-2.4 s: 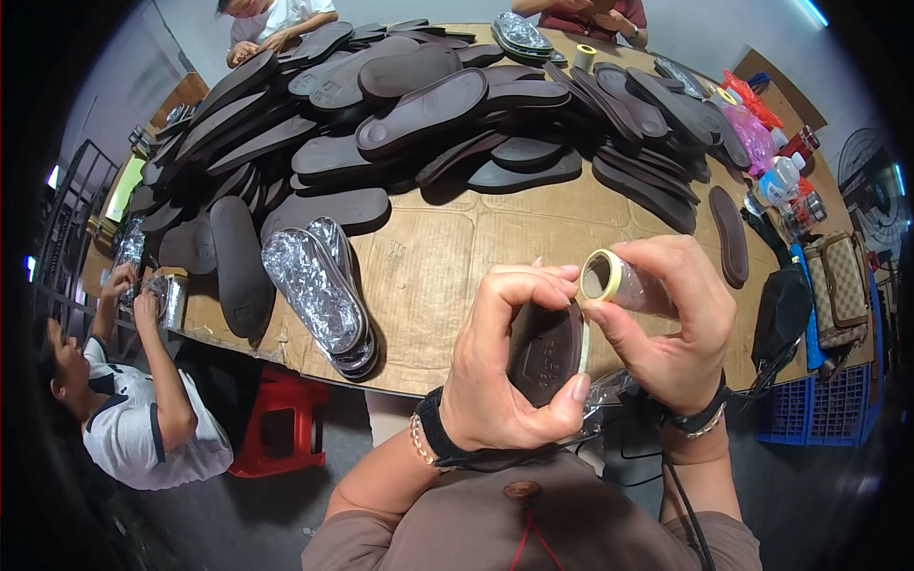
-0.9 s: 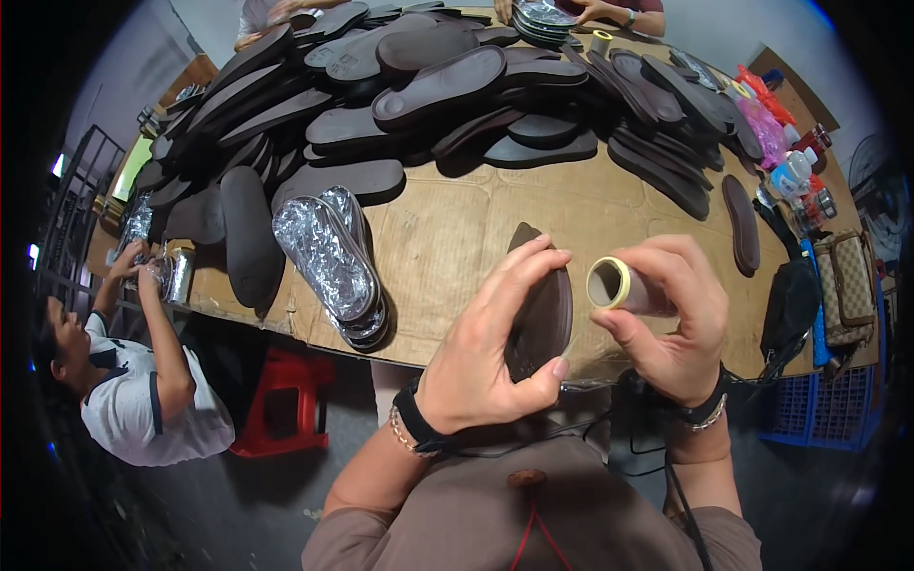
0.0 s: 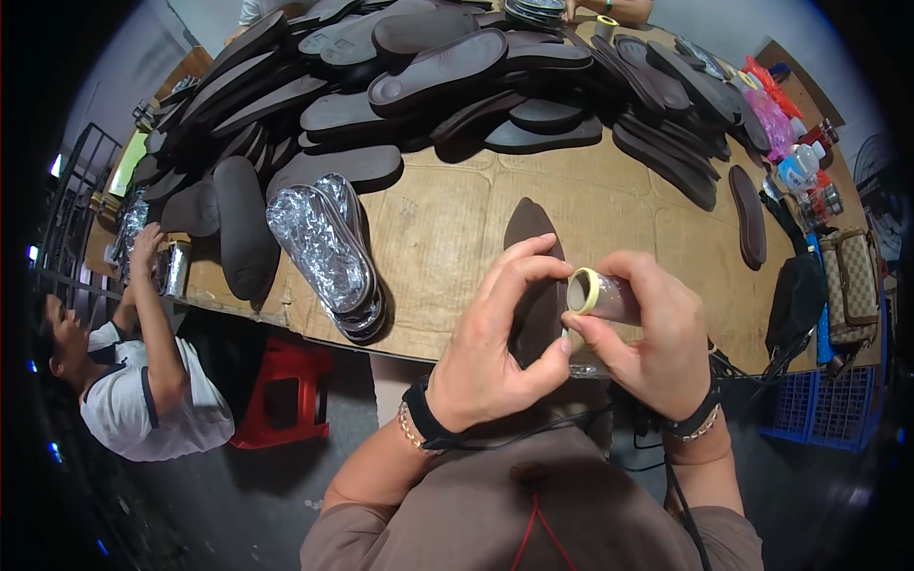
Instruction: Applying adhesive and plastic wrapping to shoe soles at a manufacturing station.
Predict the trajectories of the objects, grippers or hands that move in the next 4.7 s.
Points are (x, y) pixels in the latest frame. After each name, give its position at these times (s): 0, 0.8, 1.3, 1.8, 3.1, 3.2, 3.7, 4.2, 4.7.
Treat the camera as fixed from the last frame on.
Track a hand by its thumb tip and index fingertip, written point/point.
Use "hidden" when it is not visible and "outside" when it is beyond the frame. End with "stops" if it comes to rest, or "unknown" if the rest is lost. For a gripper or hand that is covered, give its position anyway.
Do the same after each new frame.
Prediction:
dark brown shoe sole: (537, 288) (534, 288) (533, 290) (529, 288) (526, 281) (526, 281) (528, 278) (528, 278) (528, 265)
roll of clear plastic film with yellow tape edge: (604, 295) (601, 275) (595, 283) (584, 310) (571, 298) (573, 300) (581, 271) (577, 278) (576, 269)
left hand: (562, 351)/(561, 266) (552, 353)/(550, 263) (550, 354)/(549, 266) (545, 353)/(540, 290) (540, 337)/(527, 282) (541, 337)/(526, 281) (538, 337)/(526, 279) (540, 339)/(527, 283) (537, 309)/(517, 270)
right hand: (575, 323)/(601, 269) (574, 297)/(596, 251) (567, 305)/(591, 262) (563, 341)/(568, 291) (555, 315)/(562, 268) (560, 322)/(558, 282) (557, 290)/(574, 253) (555, 300)/(571, 259) (566, 280)/(568, 247)

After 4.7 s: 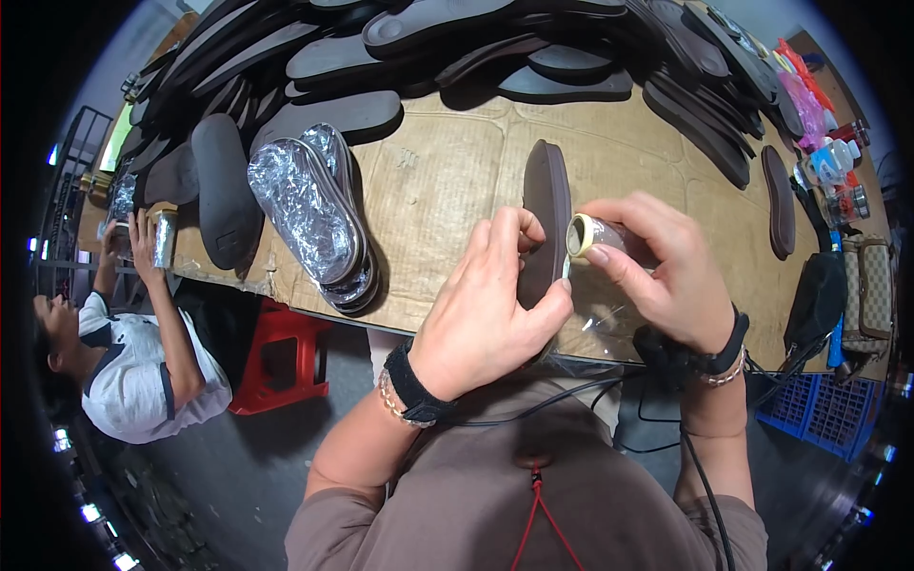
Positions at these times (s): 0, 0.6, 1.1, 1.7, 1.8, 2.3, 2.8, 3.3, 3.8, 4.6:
dark brown shoe sole: (546, 231) (549, 229) (549, 230) (550, 256) (552, 255) (546, 253) (548, 252) (547, 252) (537, 254) (537, 252)
roll of clear plastic film with yellow tape edge: (603, 241) (606, 213) (606, 214) (612, 216) (613, 215) (611, 209) (607, 193) (605, 193) (602, 202) (605, 182)
left hand: (554, 283)/(532, 236) (557, 289)/(532, 234) (562, 288)/(537, 233) (577, 250)/(541, 140) (581, 246)/(548, 136) (565, 257)/(544, 141) (568, 261)/(545, 142) (572, 258)/(549, 142) (561, 234)/(555, 137) (562, 233)/(554, 138)
right hand: (591, 253)/(595, 214) (589, 230)/(605, 196) (593, 234)/(607, 199) (597, 229)/(610, 195) (598, 233)/(606, 192) (597, 230)/(602, 193) (585, 215)/(601, 171) (585, 213)/(600, 172) (582, 217)/(591, 172) (579, 200)/(601, 162)

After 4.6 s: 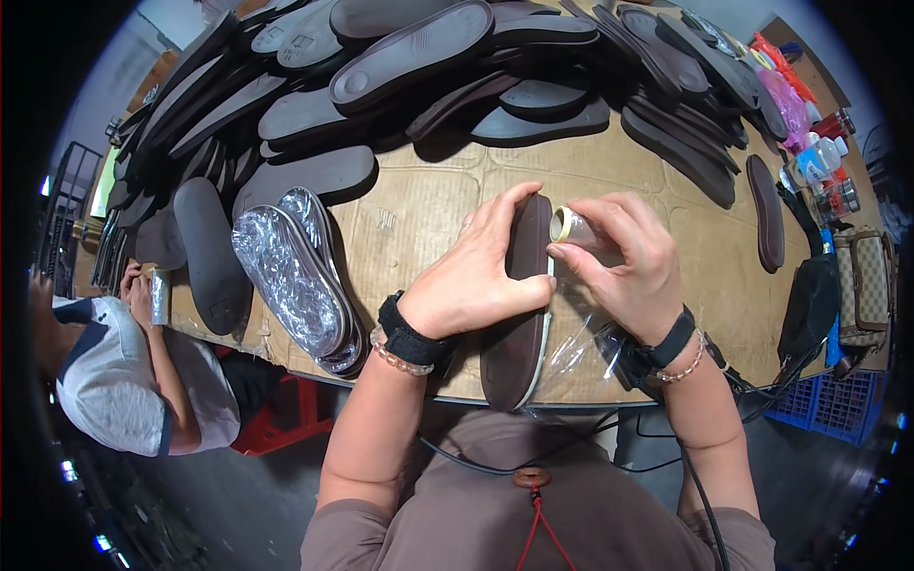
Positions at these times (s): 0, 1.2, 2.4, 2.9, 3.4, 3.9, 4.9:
dark brown shoe sole: (520, 305) (529, 333) (525, 340) (526, 341) (543, 344) (545, 386) (543, 459)
roll of clear plastic film with yellow tape edge: (583, 231) (595, 237) (604, 226) (601, 230) (598, 231) (643, 303) (695, 384)
left hand: (542, 286)/(531, 184) (550, 296)/(544, 215) (559, 288)/(552, 226) (559, 290)/(553, 227) (565, 261)/(552, 228) (585, 366)/(575, 271) (578, 485)/(605, 406)
right hand: (558, 251)/(578, 211) (569, 253)/(586, 218) (576, 241)/(600, 208) (573, 244)/(597, 210) (573, 242)/(592, 213) (613, 343)/(615, 284) (605, 417)/(677, 335)

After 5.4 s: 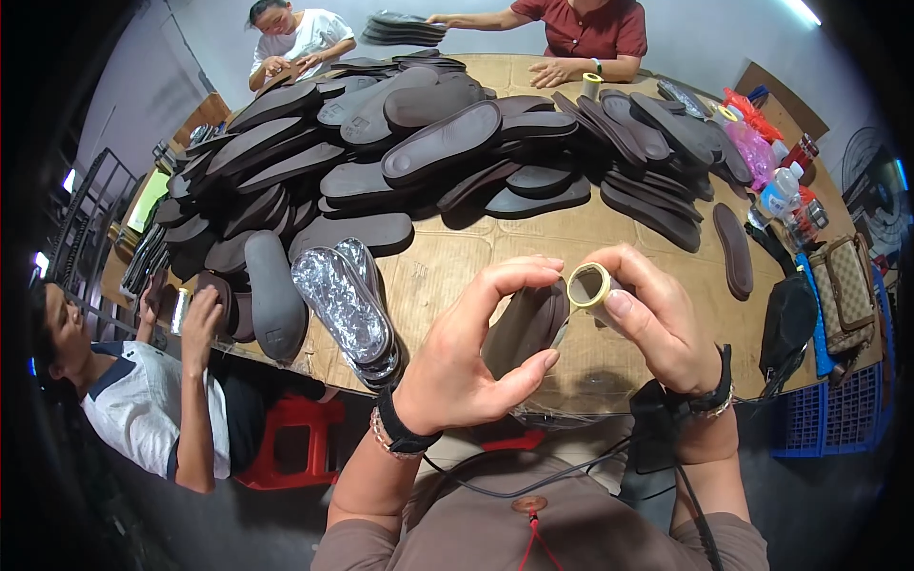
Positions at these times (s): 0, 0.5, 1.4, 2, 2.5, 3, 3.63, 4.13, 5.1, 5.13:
dark brown shoe sole: (526, 331) (533, 322) (539, 313) (538, 322) (537, 351) (540, 361) (531, 358) (533, 368) (518, 381) (518, 382)
roll of clear plastic film with yellow tape edge: (603, 291) (624, 272) (612, 257) (620, 272) (615, 315) (623, 298) (612, 318) (599, 338) (578, 342) (577, 344)
left hand: (546, 360)/(547, 274) (551, 351)/(557, 274) (551, 339)/(558, 264) (549, 358)/(557, 277) (568, 387)/(559, 306) (563, 391)/(553, 302) (557, 395)/(563, 320) (562, 392)/(544, 327) (547, 409)/(534, 338) (547, 409)/(533, 339)
right hand: (603, 298)/(585, 276) (584, 299)/(609, 242) (587, 275)/(605, 229) (588, 293)/(617, 237) (587, 349)/(606, 288) (585, 327)/(609, 264) (576, 345)/(599, 292) (571, 380)/(579, 311) (547, 368)/(563, 325) (548, 370)/(564, 325)

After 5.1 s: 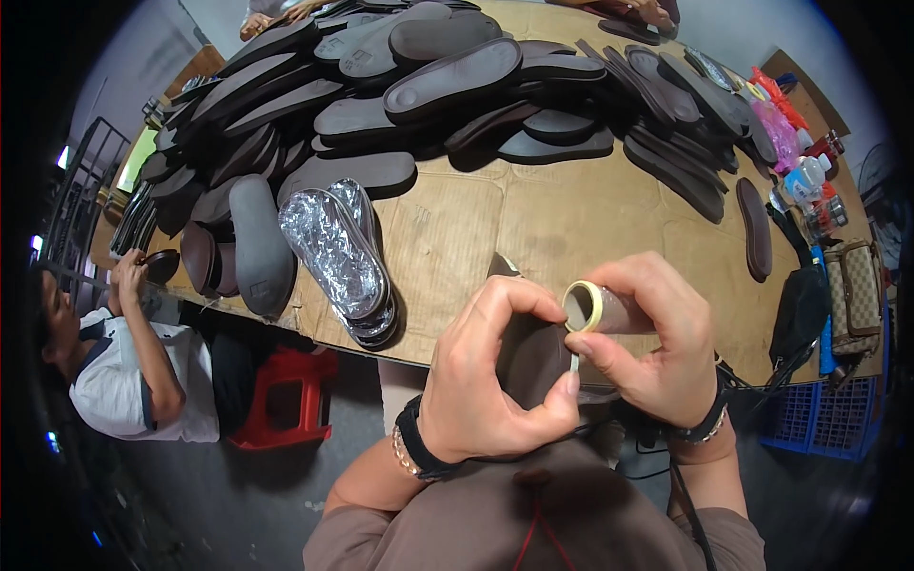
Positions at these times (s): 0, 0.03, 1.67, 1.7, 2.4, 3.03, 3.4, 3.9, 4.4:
dark brown shoe sole: (534, 350) (533, 352) (533, 273) (533, 274) (528, 266) (525, 250) stops
roll of clear plastic film with yellow tape edge: (606, 310) (605, 311) (593, 324) (593, 322) (601, 323) (620, 279) (604, 264) (586, 280) (564, 294)
left hand: (564, 383)/(556, 302) (563, 383)/(555, 303) (534, 366)/(547, 308) (534, 365)/(548, 307) (531, 363)/(542, 293) (529, 327)/(546, 249) (527, 328)/(546, 253) (524, 341)/(543, 272) (524, 323)/(525, 283)
right hand: (568, 337)/(590, 288) (568, 339)/(591, 289) (569, 344)/(588, 307) (569, 340)/(588, 304) (577, 344)/(598, 303) (586, 295)/(612, 253) (570, 275)/(593, 240) (561, 295)/(580, 261) (542, 316)/(557, 273)

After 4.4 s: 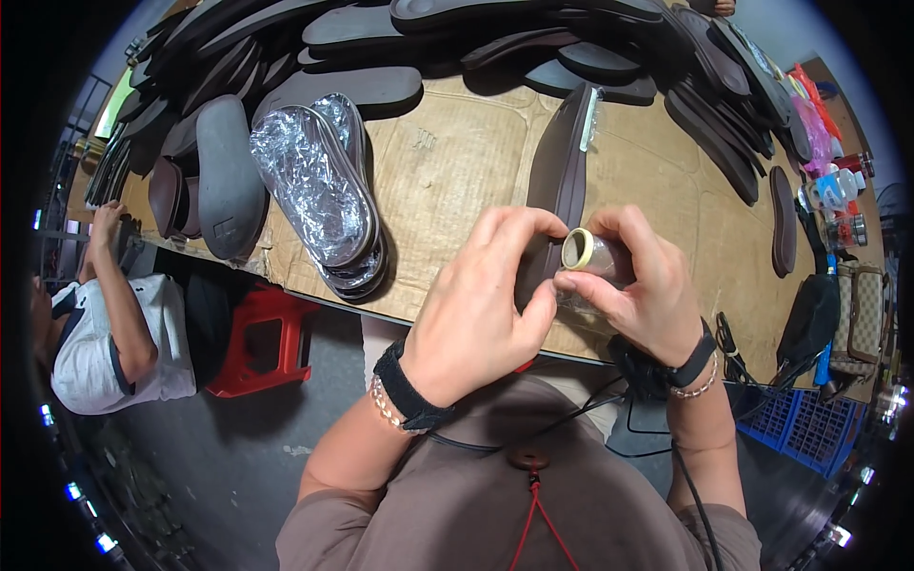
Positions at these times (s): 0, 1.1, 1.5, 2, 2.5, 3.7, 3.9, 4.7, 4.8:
dark brown shoe sole: (560, 193) (562, 194) (563, 193) (565, 189) (562, 187) (573, 184) (569, 182) (522, 202) (517, 200)
roll of clear plastic film with yellow tape edge: (596, 256) (616, 225) (612, 221) (610, 230) (610, 227) (618, 198) (614, 199) (586, 214) (580, 215)
left hand: (544, 283)/(550, 234) (545, 282)/(549, 224) (547, 287)/(548, 225) (563, 244)/(531, 147) (553, 248)/(533, 160) (572, 238)/(547, 123) (572, 214)/(543, 114) (532, 547)/(576, 528) (560, 340)/(576, 277)
right hand: (565, 277)/(591, 229) (587, 244)/(620, 213) (583, 240)/(615, 211) (577, 238)/(620, 213) (589, 244)/(603, 204) (591, 212)/(603, 158) (584, 211)/(594, 152) (573, 234)/(574, 187) (567, 234)/(567, 188)

